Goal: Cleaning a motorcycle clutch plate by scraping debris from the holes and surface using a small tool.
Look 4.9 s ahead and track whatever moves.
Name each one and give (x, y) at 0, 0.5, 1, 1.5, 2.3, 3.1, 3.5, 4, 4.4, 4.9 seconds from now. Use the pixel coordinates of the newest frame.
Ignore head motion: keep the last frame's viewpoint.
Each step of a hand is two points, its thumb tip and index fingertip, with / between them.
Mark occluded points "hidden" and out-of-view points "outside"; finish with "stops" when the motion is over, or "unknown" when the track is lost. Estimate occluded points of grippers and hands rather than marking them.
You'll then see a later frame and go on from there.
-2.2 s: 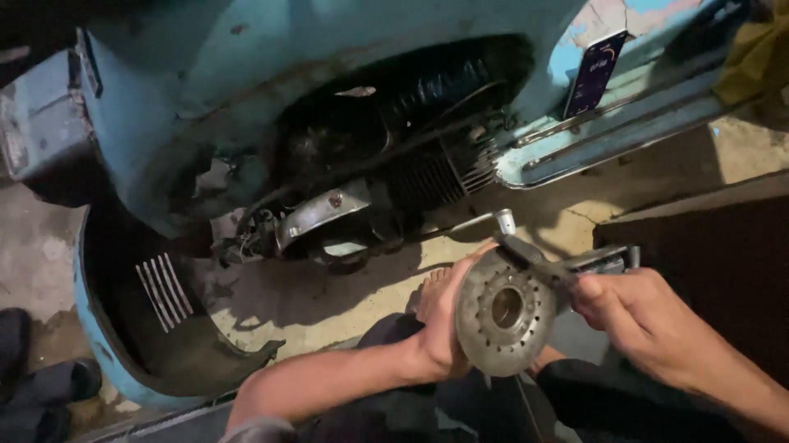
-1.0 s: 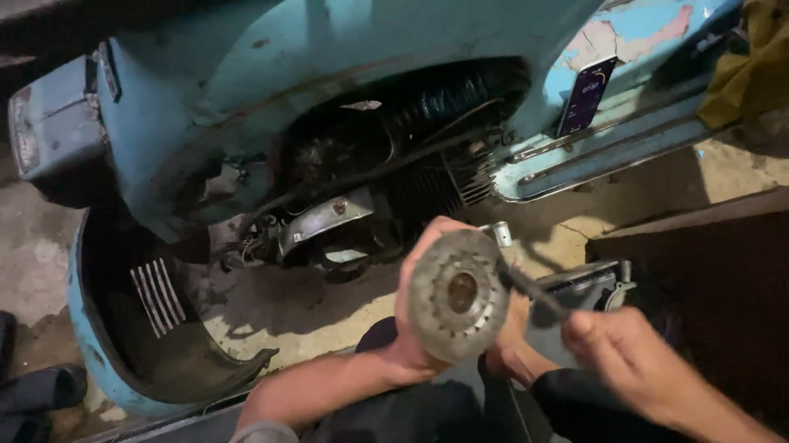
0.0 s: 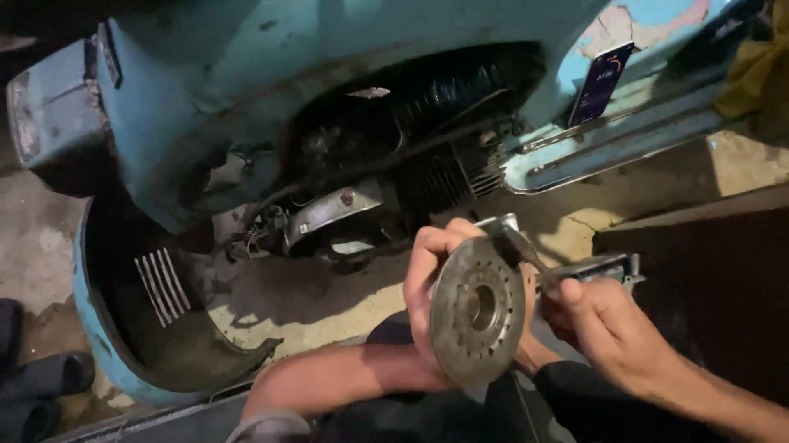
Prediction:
round perforated metal clutch plate: (478, 310) (431, 294) (460, 311) (465, 305) (470, 302) (484, 296) (493, 303) (503, 314) (503, 318) (508, 323)
small dark cleaning brush: (542, 269) (536, 310) (549, 307) (539, 316) (548, 322) (560, 307) (561, 318) (592, 264) (540, 325) (540, 328)
left hand: (495, 285)/(474, 261) (437, 286)/(443, 259) (485, 278)/(468, 267) (451, 272)/(468, 267) (471, 271)/(479, 257) (518, 302)/(487, 247) (516, 341)/(489, 269) (519, 330)/(514, 267) (499, 300)/(512, 272) (503, 298)/(521, 273)
right hand: (564, 301)/(577, 354) (563, 322)/(581, 370) (574, 335)/(585, 370) (571, 349)/(573, 373) (578, 332)/(591, 367) (587, 332)/(611, 368) (590, 327)/(612, 368) (632, 268)/(646, 309) (584, 314)/(581, 346) (577, 326)/(577, 360)

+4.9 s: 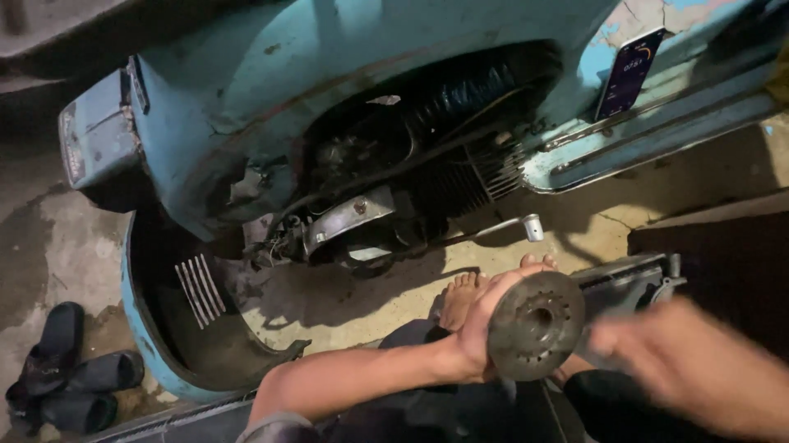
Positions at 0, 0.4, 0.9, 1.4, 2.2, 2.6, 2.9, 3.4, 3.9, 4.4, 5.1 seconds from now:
round perforated metal clutch plate: (538, 324) (539, 320) (527, 311) (519, 304) (487, 293) (474, 291) (477, 296) (484, 301) (503, 307) (487, 295) (496, 300)
small dark cleaning brush: (573, 330) (547, 354) (549, 347) (575, 316) (563, 356) (573, 305) (576, 308) (550, 340) (538, 338) (569, 328) (586, 308)
left hand: (533, 298)/(552, 273) (547, 320)/(554, 271) (532, 306)/(537, 260) (522, 306)/(528, 266) (519, 321)/(498, 254) (509, 312)/(479, 253) (515, 309)/(479, 256) (511, 302)/(498, 257) (508, 308)/(494, 259) (526, 320)/(490, 255) (520, 317)/(502, 262)
right hand: (614, 329)/(613, 365) (601, 346)/(619, 383) (612, 343)/(622, 374) (611, 319)/(635, 365) (594, 368)/(619, 406) (609, 324)/(605, 356) (607, 329)/(616, 367) (583, 341)/(601, 378) (580, 337)/(601, 371) (601, 327)/(628, 361) (624, 336)/(634, 367)

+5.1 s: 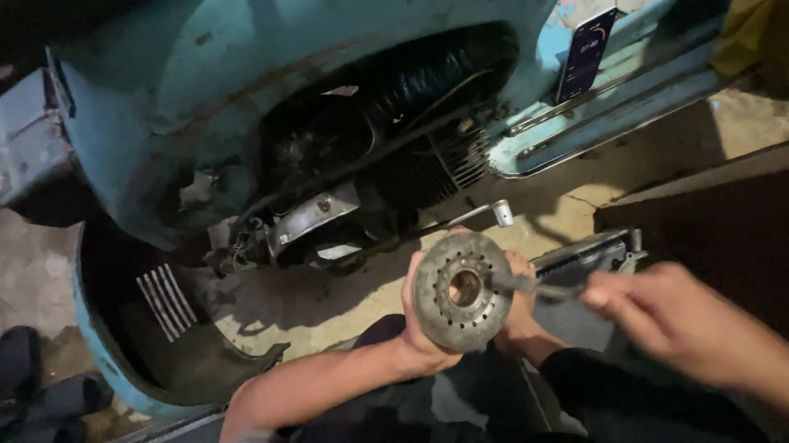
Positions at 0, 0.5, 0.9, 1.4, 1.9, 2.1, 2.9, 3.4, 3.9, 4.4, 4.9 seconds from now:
round perforated metal clutch plate: (464, 290) (478, 303) (468, 295) (470, 299) (462, 289) (459, 296) (454, 298) (457, 301) (478, 298) (460, 246) (398, 234)
small dark cleaning brush: (555, 290) (564, 308) (550, 330) (548, 339) (553, 308) (550, 308) (529, 351) (535, 350) (530, 282) (513, 264) (478, 221)
left hand: (488, 306)/(467, 252) (498, 311)/(485, 265) (479, 311)/(469, 258) (496, 323)/(466, 259) (481, 312)/(456, 267) (476, 308)/(455, 267) (475, 320)/(449, 265) (484, 331)/(455, 265) (495, 322)/(481, 262) (432, 217)/(453, 214) (352, 211)/(393, 199)
right hand: (592, 314)/(603, 345) (601, 321)/(625, 356) (585, 335)/(607, 367) (585, 348)/(601, 375) (586, 338)/(593, 362) (592, 346)/(590, 369) (584, 347)/(598, 379) (582, 349)/(591, 380) (564, 292)/(577, 335) (560, 279)/(553, 297) (536, 234)/(527, 252)

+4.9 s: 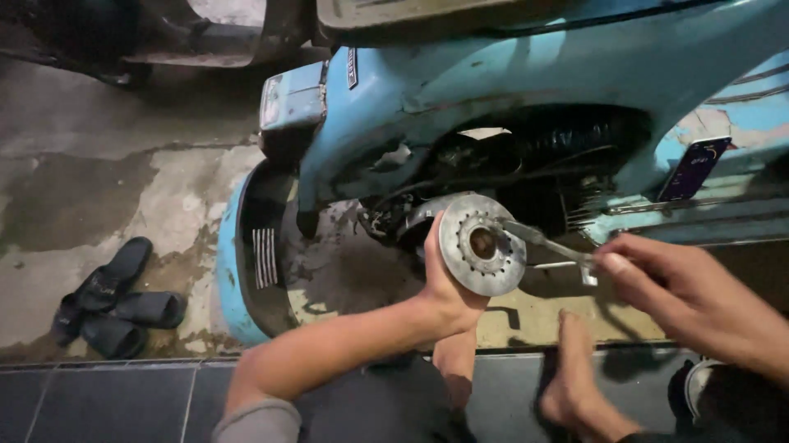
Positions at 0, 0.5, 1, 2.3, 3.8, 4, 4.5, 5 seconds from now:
round perforated metal clutch plate: (482, 244) (466, 265) (490, 259) (511, 250) (511, 289) (533, 299) (505, 293) (512, 287)
small dark cleaning brush: (558, 249) (521, 335) (531, 338) (547, 350) (540, 363) (529, 349) (546, 359) (539, 359)
left hand: (447, 214)/(483, 212) (448, 228)/(478, 216) (478, 226)/(500, 207) (524, 271)/(516, 218) (540, 301)/(535, 260) (549, 307)/(539, 268) (533, 304)/(531, 261) (532, 286)/(526, 256)
right hand: (615, 271)/(600, 285) (580, 348)/(570, 359) (587, 357)/(576, 368) (585, 375)/(577, 384) (566, 383)/(565, 417) (554, 372)/(555, 405) (571, 374)/(575, 409) (574, 381)/(571, 405)

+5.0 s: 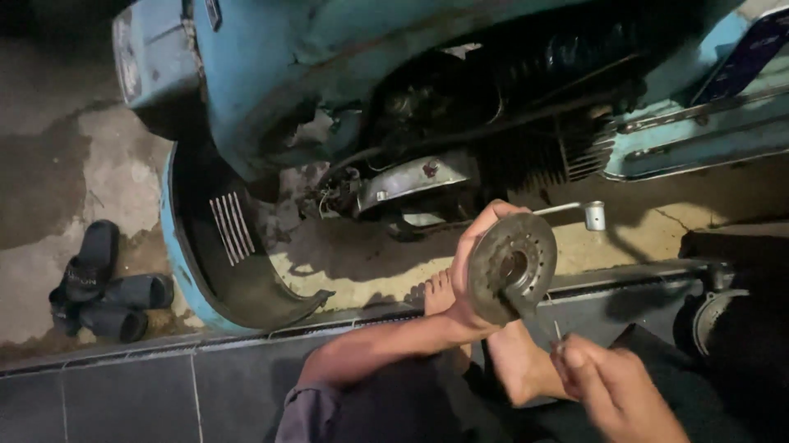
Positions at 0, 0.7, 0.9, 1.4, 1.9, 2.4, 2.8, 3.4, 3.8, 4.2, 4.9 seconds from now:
round perforated metal clutch plate: (512, 267) (501, 277) (501, 275) (501, 272) (497, 267) (505, 263) (528, 283) (533, 282) (515, 280) (536, 281) (542, 294)
small dark cleaning brush: (546, 331) (536, 351) (535, 349) (556, 314) (688, 283) (598, 295) (567, 321) (562, 298) (551, 318) (577, 289) (568, 319)
left hand: (535, 266)/(528, 230) (523, 263)/(515, 242) (529, 270)/(518, 243) (540, 299)/(537, 242) (539, 298)/(542, 247) (546, 291)/(551, 248) (554, 291)/(561, 252) (558, 295)/(551, 244) (539, 282)/(550, 243) (552, 276)/(564, 246) (550, 272)/(575, 275)
right hand: (583, 354)/(579, 378) (590, 369)/(578, 384) (589, 374)/(577, 386) (577, 373)/(562, 376) (691, 315)/(664, 338) (625, 344)/(594, 344) (608, 351)/(592, 355) (582, 334)/(568, 348) (569, 352)/(556, 361) (584, 343)/(568, 356) (584, 367)/(572, 375)

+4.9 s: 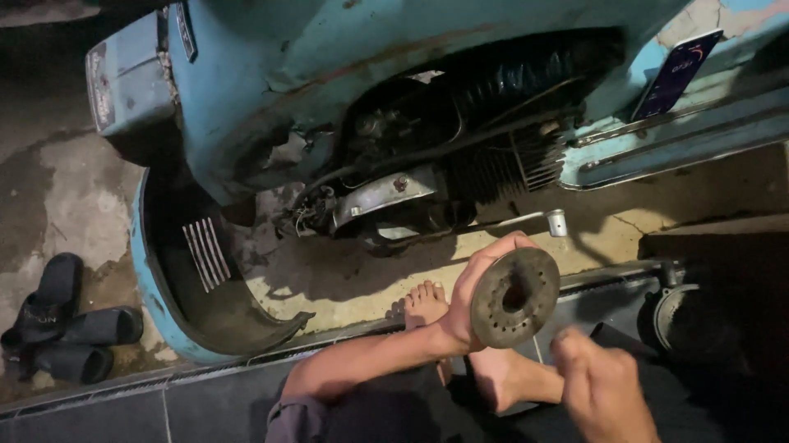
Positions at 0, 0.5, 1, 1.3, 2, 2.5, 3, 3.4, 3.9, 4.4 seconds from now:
round perforated metal clutch plate: (514, 298) (524, 299) (520, 294) (506, 287) (530, 299) (505, 291) (497, 283) (497, 289) (528, 303) (519, 293)
small dark cleaning brush: (545, 322) (545, 337) (533, 332) (526, 336) (536, 332) (532, 348) (533, 352) (546, 336) (537, 338) (547, 341)
left hand: (520, 276)/(543, 278) (528, 269)/(550, 270) (520, 264)/(539, 277) (498, 257)/(525, 263) (526, 272)/(545, 282) (514, 270)/(534, 266) (516, 278)/(517, 248) (523, 290)/(518, 260) (514, 268)/(525, 272) (507, 259)/(516, 274)
right hand: (562, 369)/(552, 377) (571, 356)/(570, 379) (555, 362)/(548, 394) (544, 365)/(538, 397) (550, 366)/(546, 401) (544, 372)/(543, 402) (559, 381)/(551, 400) (564, 377)/(564, 398) (562, 362)/(565, 384) (576, 367)/(572, 381)

